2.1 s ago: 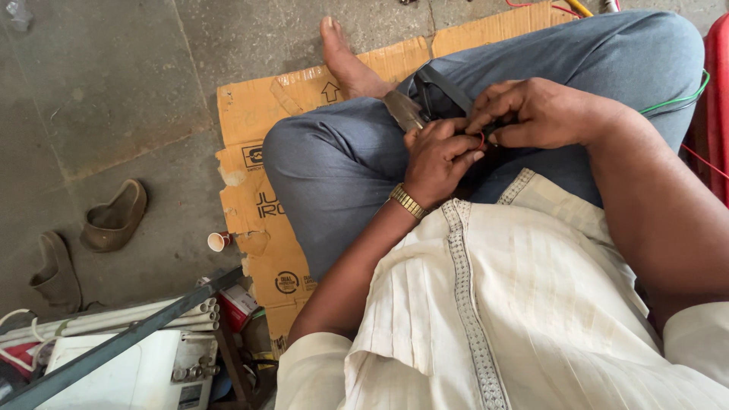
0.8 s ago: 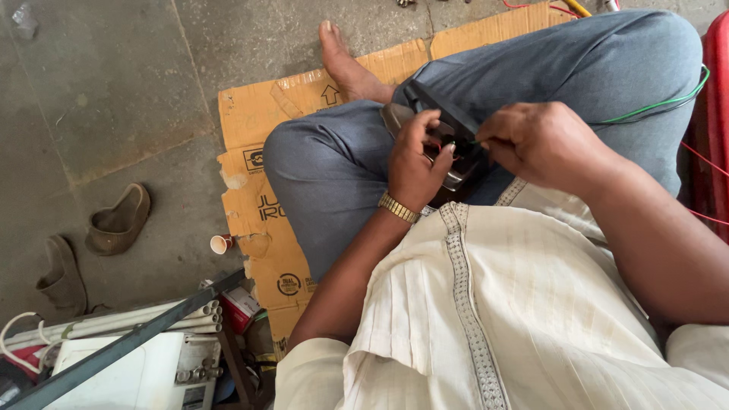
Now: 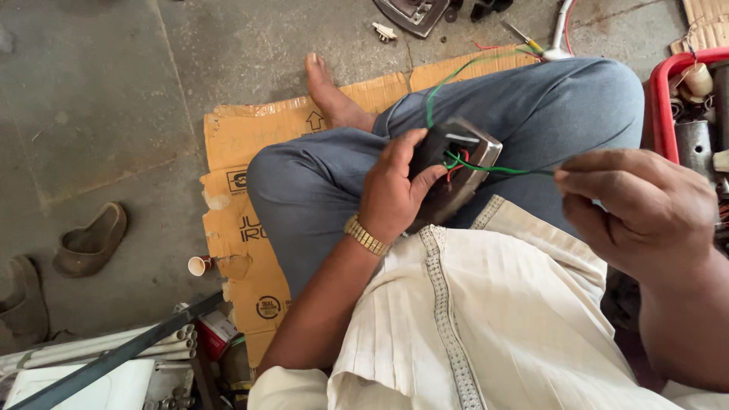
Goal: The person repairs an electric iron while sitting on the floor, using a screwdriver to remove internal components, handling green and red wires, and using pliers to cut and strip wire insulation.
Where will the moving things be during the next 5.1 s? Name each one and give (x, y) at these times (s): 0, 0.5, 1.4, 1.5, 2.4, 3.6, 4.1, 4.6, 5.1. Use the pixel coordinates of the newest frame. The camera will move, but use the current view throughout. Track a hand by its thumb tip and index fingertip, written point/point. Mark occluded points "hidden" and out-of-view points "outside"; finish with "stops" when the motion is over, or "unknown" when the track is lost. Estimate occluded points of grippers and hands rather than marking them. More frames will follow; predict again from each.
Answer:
electric iron with black handle: (453, 171) (455, 188) (436, 151) stops
white power cord with green wire: (501, 170) (544, 146) (506, 126) (502, 129) (502, 142) (501, 138) (552, 148) (511, 155) (521, 169)
left hand: (443, 168)/(423, 130) (477, 166)/(492, 140) (496, 133)/(499, 136) (490, 129)/(492, 128) (500, 152)/(503, 130) (482, 148)/(495, 143) (508, 158)/(506, 149) (500, 160)/(496, 158) (497, 164)/(490, 163)
right hand: (566, 180)/(566, 178) (653, 143)/(647, 134) (523, 113)/(516, 114) (521, 115)/(512, 119) (524, 145)/(518, 130) (507, 152)/(511, 147) (639, 124)/(652, 111) (522, 180)/(531, 129) (551, 181)/(562, 164)

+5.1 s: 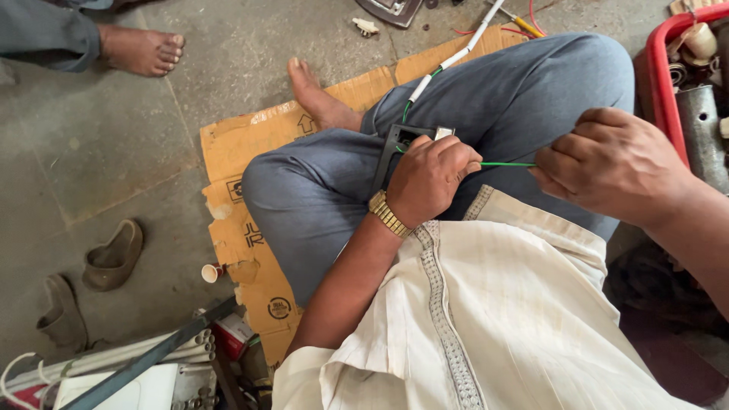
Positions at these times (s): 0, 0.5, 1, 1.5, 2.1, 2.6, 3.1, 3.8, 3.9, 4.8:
electric iron with black handle: (393, 157) (393, 157) (441, 183) (398, 184) (395, 250) (404, 262) (385, 211) (400, 179) (403, 179) (360, 136)
white power cord with green wire: (503, 165) (476, 157) (477, 208) (448, 87) (523, 78) (507, 81) (448, 113) (422, 81) stops
left hand: (479, 163)/(472, 163) (376, 155)/(359, 128) (411, 172)/(406, 130) (365, 185)/(361, 134) (399, 225)/(401, 171) (424, 246)/(433, 180) (385, 178)/(383, 146) (390, 152)/(393, 144) (394, 150)/(389, 137) (372, 132)/(390, 104)
right hand: (536, 175)/(545, 157) (544, 183)/(548, 162) (519, 104)/(493, 72) (489, 64)/(483, 64) (455, 170)/(441, 161) (449, 140)/(451, 159) (469, 93)/(474, 72) (408, 148)/(418, 137) (405, 140)/(413, 129) (413, 139)/(405, 119)

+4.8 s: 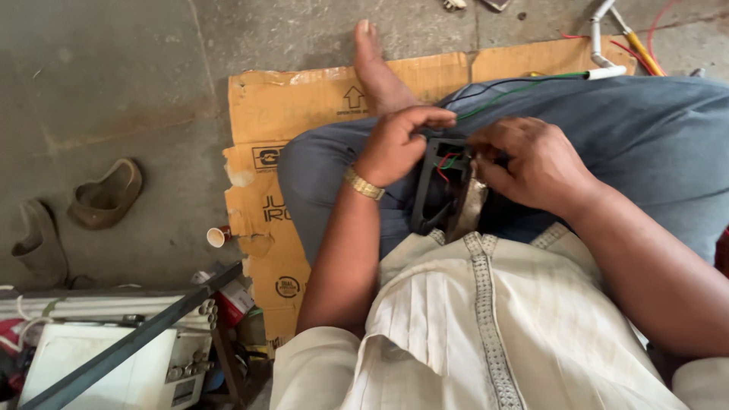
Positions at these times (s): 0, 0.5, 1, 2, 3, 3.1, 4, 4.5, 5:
electric iron with black handle: (450, 188) (444, 188) (458, 192) (446, 200) (466, 193) (464, 171) (469, 167) (465, 169) (463, 172)
pliers with red and black handles: hidden hidden hidden hidden hidden hidden (695, 85) (691, 72) (687, 101)
left hand: (421, 140)/(450, 114) (461, 147)/(459, 132) (454, 142)/(448, 135) (458, 152)/(455, 140) (473, 150)/(470, 145) (466, 134)/(466, 129) (468, 128)/(462, 121) (466, 128)/(458, 122) (453, 125)/(451, 121)
right hand: (475, 167)/(471, 142) (465, 145)/(464, 135) (468, 145)/(470, 132) (465, 142)/(485, 148) outside outside (636, 244)/(624, 234) (666, 105)/(694, 99) (661, 127)/(671, 117)

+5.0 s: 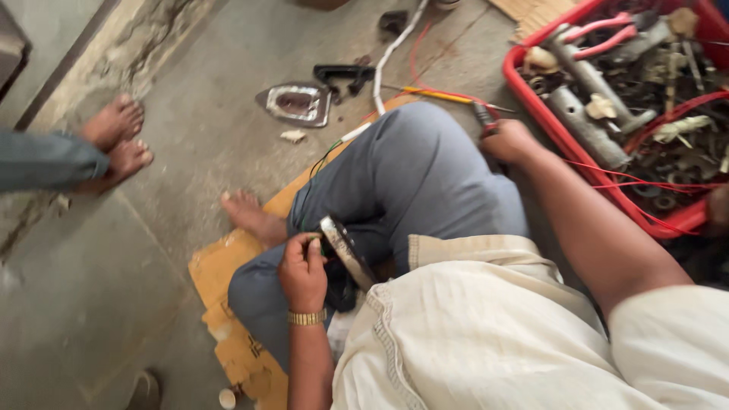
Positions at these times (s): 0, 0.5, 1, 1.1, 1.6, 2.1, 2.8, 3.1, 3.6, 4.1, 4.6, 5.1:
electric iron with black handle: (344, 264) (335, 278) (335, 278) (337, 276) (337, 288) (344, 286) (330, 279) (334, 274) (323, 300) (326, 299) (341, 269) (340, 268)
white power cord with green wire: (316, 169) (298, 188) (298, 189) (298, 188) (292, 199) (285, 199) (278, 226) (278, 226) (277, 227) (271, 230) (277, 213) (276, 211)
pliers with red and black handles: (486, 118) (418, 188) (316, 244) (313, 247) (325, 239) (315, 230) (409, 182) (393, 197) stops
left hand: (315, 240)/(314, 237) (298, 253)/(300, 247) (305, 248)/(308, 243) (308, 247)/(309, 244) (315, 254)/(318, 251) (320, 238)/(312, 261) (303, 268)/(293, 258) (293, 263)/(291, 254) (291, 270)/(270, 271) (302, 276)/(296, 274) (315, 249)/(310, 239) (318, 235)/(316, 235)
right hand: (481, 144)/(487, 133) (426, 216)/(404, 204) (332, 251)/(305, 224) (330, 252)/(301, 228) (331, 238)/(331, 227) (324, 242)/(331, 225) (415, 201)/(409, 173) (327, 280)/(319, 271) (307, 269)/(313, 265) (317, 257)/(315, 251) (320, 226)/(326, 217) (367, 218)/(362, 191)

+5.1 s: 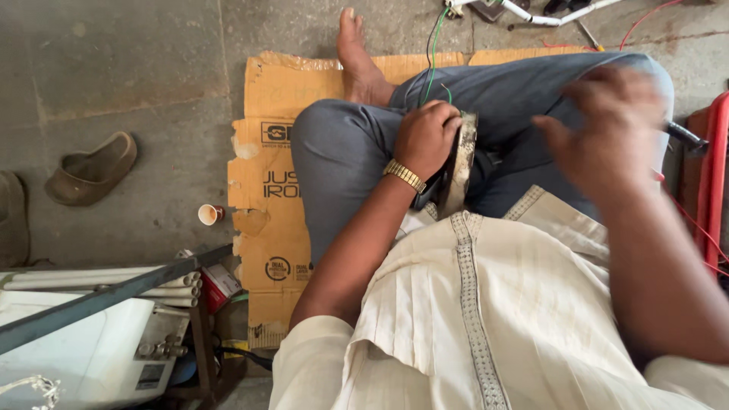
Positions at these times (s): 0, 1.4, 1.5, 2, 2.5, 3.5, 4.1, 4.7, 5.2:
pliers with red and black handles: (674, 137) (490, 127) (490, 129) (489, 133) (482, 131) (481, 132) (482, 127) (488, 121) (486, 127)
right hand: (546, 133)/(574, 102) (513, 154)/(513, 136) (512, 158)/(515, 143) (504, 163)/(504, 155) (501, 157)/(514, 147) (503, 155)/(509, 149) (511, 145)/(495, 155) (504, 145)/(517, 137) (502, 161)/(510, 144)

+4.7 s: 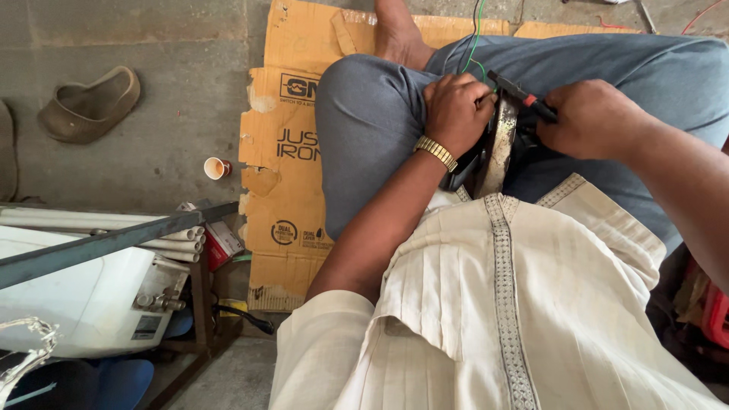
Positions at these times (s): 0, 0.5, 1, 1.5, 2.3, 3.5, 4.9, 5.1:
white power cord with green wire: (474, 48) (476, 46) (474, 52) (474, 52) (481, 70) (478, 47) (473, 56) (470, 62)
pliers with red and black handles: (527, 100) (525, 106) (528, 102) (525, 111) (524, 101) (556, 125) (558, 121) (552, 122)
left hand: (492, 98)/(487, 98) (496, 96)/(487, 100) (492, 97)/(489, 98) (498, 101)/(489, 105) (490, 94)/(488, 93) (497, 104)/(497, 96) (493, 109)/(505, 97) (488, 109)/(502, 102)
right hand: (540, 128)/(553, 121) (536, 145)/(546, 127) (556, 121)/(546, 130) (536, 140)/(555, 137) (559, 115)/(541, 132) (581, 154)/(586, 138) (599, 144)/(593, 132) (599, 142)/(593, 133)

